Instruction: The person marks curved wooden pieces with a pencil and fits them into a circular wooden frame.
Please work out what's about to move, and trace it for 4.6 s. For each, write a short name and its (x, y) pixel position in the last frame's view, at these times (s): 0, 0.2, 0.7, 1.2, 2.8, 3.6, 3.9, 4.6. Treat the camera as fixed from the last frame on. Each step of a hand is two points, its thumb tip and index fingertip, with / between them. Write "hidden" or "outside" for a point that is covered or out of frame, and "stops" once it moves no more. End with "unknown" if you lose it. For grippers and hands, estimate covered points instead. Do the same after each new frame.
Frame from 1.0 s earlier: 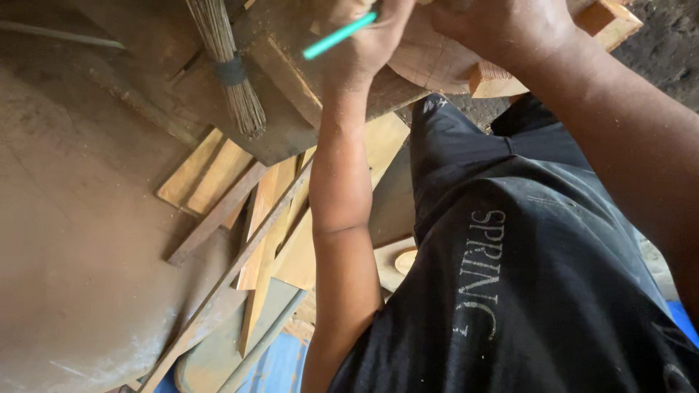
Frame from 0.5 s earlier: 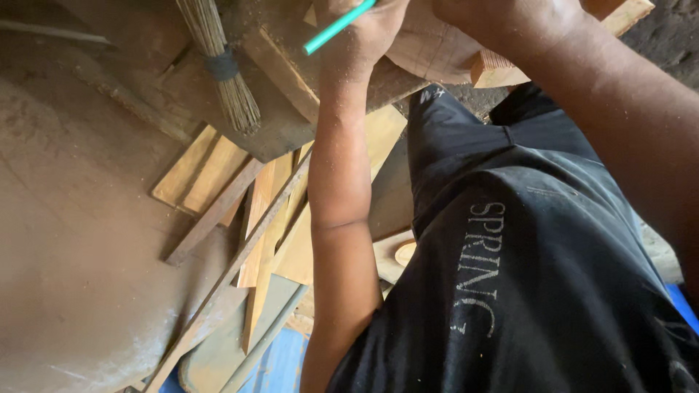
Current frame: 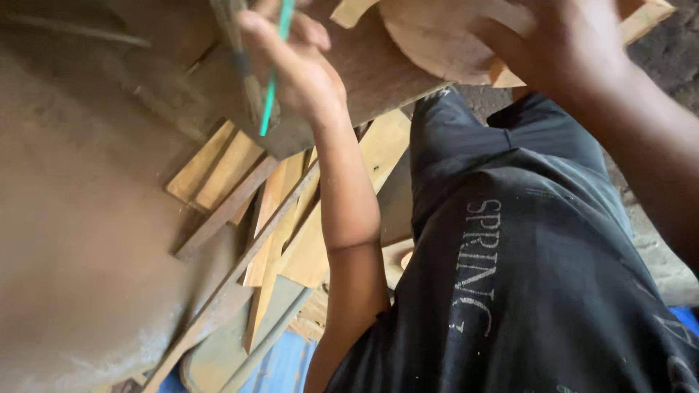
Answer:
green pencil: (276, 63) (331, 117) (289, 110) (392, 22) outside (494, 141) (511, 165) (693, 245)
short curved wooden piece: (352, 11) (352, 11) outside outside outside (544, 98) (563, 129) (683, 177)
long curved wooden piece: (590, 49) (590, 49) (590, 49) (590, 49) outside (595, 126) (606, 149) outside
left hand: (243, 26)/(283, 18) (332, 86)/(353, 81) (297, 65)/(305, 52) (410, 12)/outside outside (546, 121)/(532, 87) (569, 150)/(564, 107) outside
right hand: (486, 30)/(518, 9) (560, 112)/(568, 107) (576, 154)/(577, 152) (604, 120)/(609, 106) outside (673, 164)/(567, 77) (656, 167)/(558, 80) outside

